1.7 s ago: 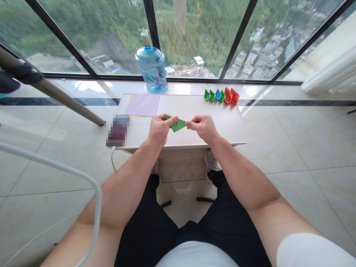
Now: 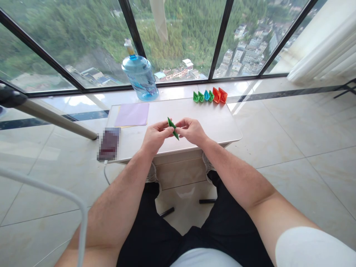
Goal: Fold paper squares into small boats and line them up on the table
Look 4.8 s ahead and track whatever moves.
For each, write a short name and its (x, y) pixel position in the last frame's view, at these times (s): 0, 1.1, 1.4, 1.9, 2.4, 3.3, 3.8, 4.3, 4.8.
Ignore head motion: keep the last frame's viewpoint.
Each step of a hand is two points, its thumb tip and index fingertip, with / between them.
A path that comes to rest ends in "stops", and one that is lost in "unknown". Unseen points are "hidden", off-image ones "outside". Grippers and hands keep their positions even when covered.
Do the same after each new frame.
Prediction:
green origami paper: (173, 128) (174, 128) (174, 127) (174, 122) (176, 120) (177, 119) (172, 117) (173, 121) (174, 125)
left hand: (177, 128)/(175, 122) (175, 128)/(172, 121) (174, 129)/(173, 124) (171, 125)/(169, 119) (172, 125)/(169, 121) (170, 127)/(169, 124) (167, 125)/(164, 122) (169, 124)/(170, 118) (168, 119)/(163, 113)
right hand: (173, 130)/(176, 128) (179, 127)/(176, 124) (178, 127)/(177, 126) (178, 122)/(178, 121) (179, 120)/(181, 119) (172, 117)/(175, 116) (176, 116)/(176, 109) (181, 121)/(176, 119) (178, 124)/(176, 119)

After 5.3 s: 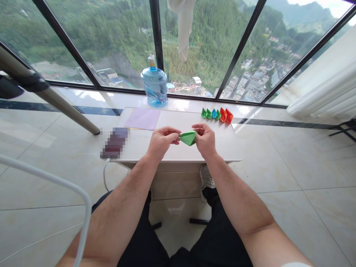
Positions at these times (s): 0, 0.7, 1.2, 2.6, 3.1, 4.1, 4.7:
green origami paper: (188, 138) (188, 139) (188, 138) (179, 139) stops
left hand: (180, 134)/(180, 133) (183, 141)/(182, 143) (183, 138)/(181, 140) (186, 137)/(183, 133) (185, 140)/(186, 138) (183, 136)/(182, 137) (190, 143)/(185, 140)
right hand: (191, 133)/(193, 128) (191, 132)/(191, 130) (192, 131)/(192, 130) (185, 140)/(181, 138) (181, 138)/(182, 137) (182, 135)/(182, 134) (184, 133)/(183, 133)

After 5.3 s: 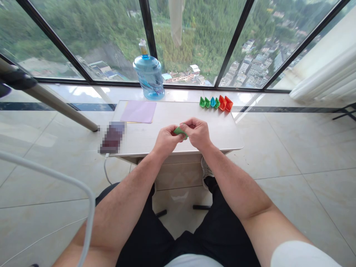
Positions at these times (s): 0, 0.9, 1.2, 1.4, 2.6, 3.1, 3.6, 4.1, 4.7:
green origami paper: (180, 131) (178, 124) (179, 125) (179, 125) (180, 125) (180, 123) (180, 124) (179, 126) (179, 127)
left hand: (188, 135)/(184, 135) (176, 127)/(174, 116) (178, 130)/(176, 123) (177, 129)/(175, 124) (177, 124)/(172, 126) (177, 127)/(171, 126) (177, 128)/(172, 127) (174, 129)/(172, 129) (178, 126)/(171, 126)

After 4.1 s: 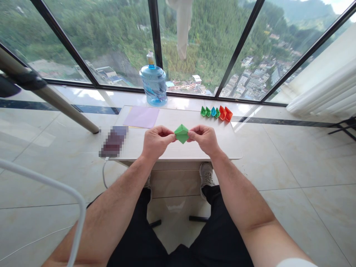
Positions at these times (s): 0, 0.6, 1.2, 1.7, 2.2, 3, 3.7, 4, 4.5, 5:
left hand: (176, 136)/(174, 136) (180, 133)/(173, 133) (182, 135)/(174, 133) (183, 136)/(175, 132) (181, 133)/(175, 134) (181, 135)/(176, 129) (182, 140)/(180, 137) (184, 138)/(179, 138) (181, 137)/(178, 135) (181, 137)/(178, 134)
right hand: (186, 133)/(189, 134) (184, 131)/(189, 135) (184, 131)/(191, 136) (186, 130)/(191, 135) (185, 130)/(191, 135) (183, 133)/(187, 133) (184, 133)/(185, 135) (180, 137)/(184, 139) stops

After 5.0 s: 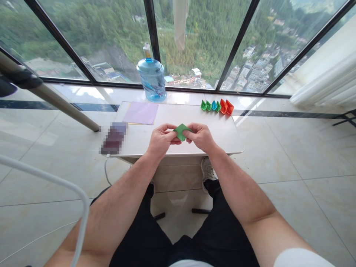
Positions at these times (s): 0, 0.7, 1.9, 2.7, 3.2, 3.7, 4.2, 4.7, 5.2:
green origami paper: (182, 132) (180, 135) (180, 137) (180, 138) (180, 138) (181, 139) (183, 136) (184, 136) (182, 132)
left hand: (181, 132)/(178, 130) (182, 133)/(175, 130) (181, 135)/(179, 137) (183, 134)/(181, 138) (182, 135)/(181, 140) (182, 135)/(180, 140) (185, 135)/(183, 137) (183, 133)/(183, 134) (187, 140)/(181, 132)

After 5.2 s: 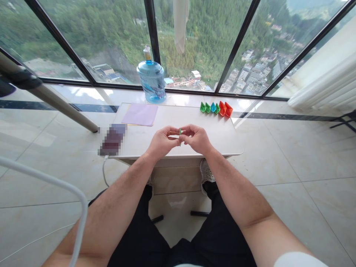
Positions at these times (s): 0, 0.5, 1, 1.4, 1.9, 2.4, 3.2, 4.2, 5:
left hand: (186, 141)/(181, 133) (182, 140)/(183, 133) (183, 136)/(179, 130) (179, 134)/(175, 130) (184, 137)/(179, 131) (184, 140)/(180, 137) (182, 136)/(178, 129) (180, 134)/(174, 133) (178, 133)/(172, 132)

